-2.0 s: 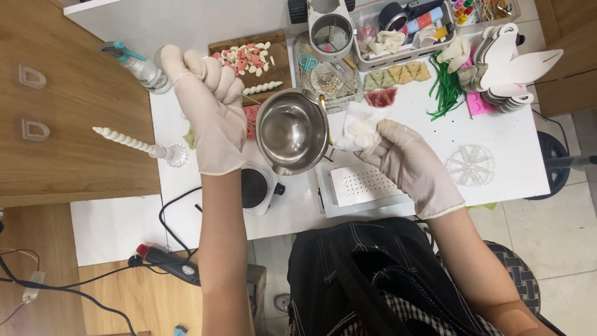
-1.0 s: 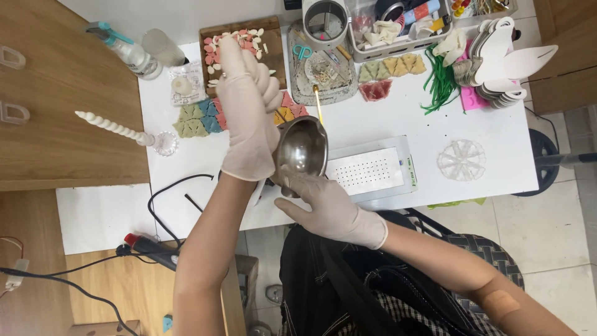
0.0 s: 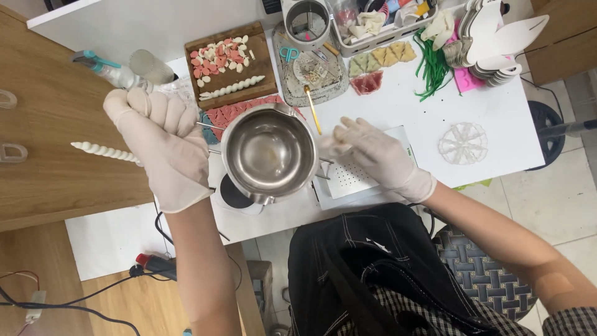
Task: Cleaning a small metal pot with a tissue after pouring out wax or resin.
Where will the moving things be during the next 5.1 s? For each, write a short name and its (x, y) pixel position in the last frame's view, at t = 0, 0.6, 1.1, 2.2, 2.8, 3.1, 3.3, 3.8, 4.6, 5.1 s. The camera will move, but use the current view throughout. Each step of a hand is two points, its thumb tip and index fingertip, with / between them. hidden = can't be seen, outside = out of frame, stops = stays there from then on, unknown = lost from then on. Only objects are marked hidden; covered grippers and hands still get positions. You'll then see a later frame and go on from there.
small steel melting pot: (269, 153) (281, 132) (310, 134) (294, 119) (318, 112) (324, 109) (329, 108) (306, 104) (277, 96) (273, 111)
crumpled white tissue: (332, 145) (339, 152) (349, 130) (295, 118) (309, 95) (306, 104) (307, 100) (291, 98) (265, 85) (255, 116)
left hand: (123, 85)/(141, 125) (134, 171)/(181, 190) (192, 198)/(233, 212) (346, 160)/(344, 162) (342, 165)/(337, 153) (357, 166)/(347, 153) (357, 161)/(347, 148) (306, 152)/(324, 156) (262, 150)/(299, 142) (248, 152)/(291, 154)
right hand: (353, 151)/(342, 138) (357, 144)/(339, 146) (347, 114)/(338, 113) (296, 116)/(306, 112) (313, 97)/(317, 96) (306, 104)/(307, 90) (312, 95)/(312, 85) (294, 119)/(285, 100) (280, 124)/(262, 91) (264, 141)/(248, 121)

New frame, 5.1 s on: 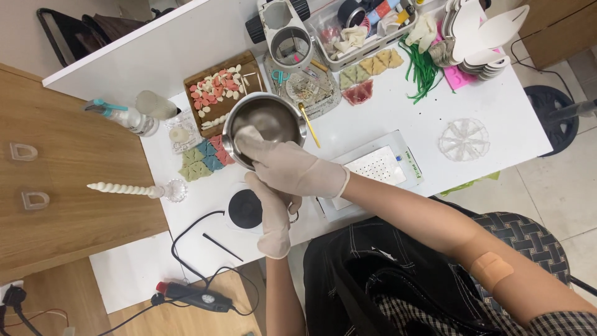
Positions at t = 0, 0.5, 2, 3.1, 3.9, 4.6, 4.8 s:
small steel melting pot: (265, 131) (260, 123) (279, 140) (293, 137) (296, 135) (292, 132) (282, 144)
crumpled white tissue: (247, 138) (236, 130) (268, 158) (286, 166) (280, 161) (249, 124) (274, 96)
left hand: (245, 173)/(288, 169) (234, 171)/(265, 160) (266, 177)/(293, 181) (243, 179)/(297, 189) (249, 173)/(307, 185) (259, 183)/(305, 190) (262, 183)/(304, 193)
right hand: (258, 162)/(242, 144) (238, 161)/(224, 139) (279, 188)/(270, 172) (307, 187)/(285, 178) (299, 201)/(278, 178) (262, 162)/(240, 136) (287, 124)/(262, 102)

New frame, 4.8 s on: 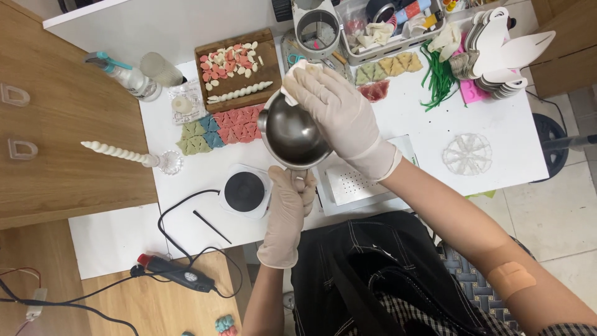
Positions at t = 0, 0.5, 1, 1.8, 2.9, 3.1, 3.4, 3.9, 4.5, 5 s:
small steel melting pot: (298, 129) (311, 127) (269, 117) (301, 137) (305, 148) (311, 156) (312, 160) (306, 153) (316, 166) (325, 164)
crumpled white tissue: (298, 77) (285, 90) (307, 162) (290, 109) (308, 170) (319, 181) (316, 143) (317, 141) (330, 191) (312, 151)
left hand: (273, 165)/(312, 182) (293, 161)/(321, 187) (267, 157)/(294, 178) (269, 173)/(312, 194) (292, 166)/(293, 192) (297, 168)/(297, 195) (297, 172)/(291, 202) (293, 166)/(288, 198) (299, 175)/(288, 206) (308, 179)/(298, 205)
right hand: (306, 108)/(287, 80) (302, 118)/(277, 97) (331, 164)/(305, 151) (309, 127)/(287, 115) (322, 186)/(306, 165) (325, 198)/(306, 175) (344, 151)/(317, 146) (342, 151)/(318, 144) (339, 199)/(327, 185) (343, 132)/(319, 136)

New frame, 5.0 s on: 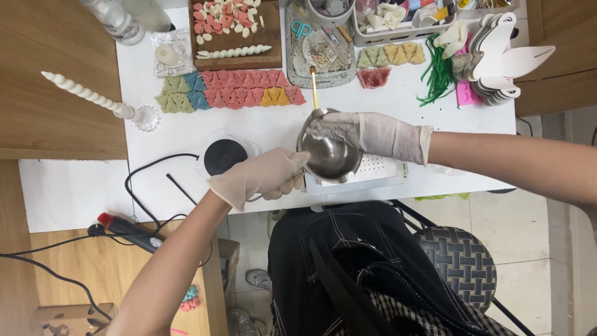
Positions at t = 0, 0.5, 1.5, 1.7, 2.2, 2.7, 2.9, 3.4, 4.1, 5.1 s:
small steel melting pot: (330, 145) (328, 118) (290, 123) (241, 125) (240, 146) (225, 159) (211, 155) (225, 158) (242, 169) (231, 163)
crumpled white tissue: (315, 129) (307, 132) (295, 163) (317, 152) (252, 168) (238, 188) (247, 175) (234, 133) (217, 144) (300, 132)
left hand: (309, 158)/(295, 185) (293, 144)/(299, 182) (244, 161)/(284, 174) (219, 173)/(265, 178) (252, 192)/(254, 181) (240, 195)/(260, 201) (218, 196)/(252, 200) (196, 208)/(260, 206) (212, 212)/(271, 211) (220, 192)/(261, 192)
right hand: (352, 114)/(325, 114) (307, 181)/(307, 135) (309, 170)/(298, 160) (326, 162)/(319, 151) (272, 181)/(252, 173) (257, 191)/(245, 181) (259, 172)/(246, 165) (246, 142)/(228, 120) (228, 150)/(210, 143) (314, 134)/(299, 119)

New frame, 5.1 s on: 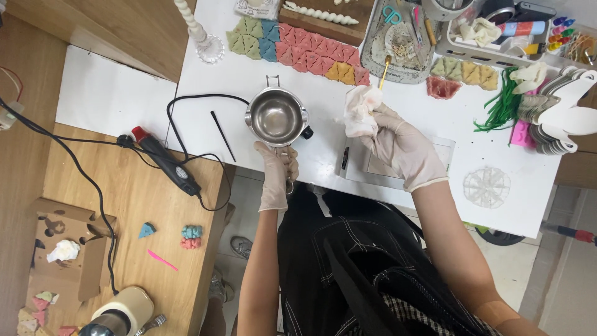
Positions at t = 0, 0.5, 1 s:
crumpled white tissue: (361, 111) (369, 124) (343, 171)
left hand: (255, 141)/(292, 156) (258, 141)/(297, 153) (308, 185)/(293, 158)
right hand: (376, 117)/(364, 97) (383, 132)/(374, 112) (357, 172)/(346, 159)

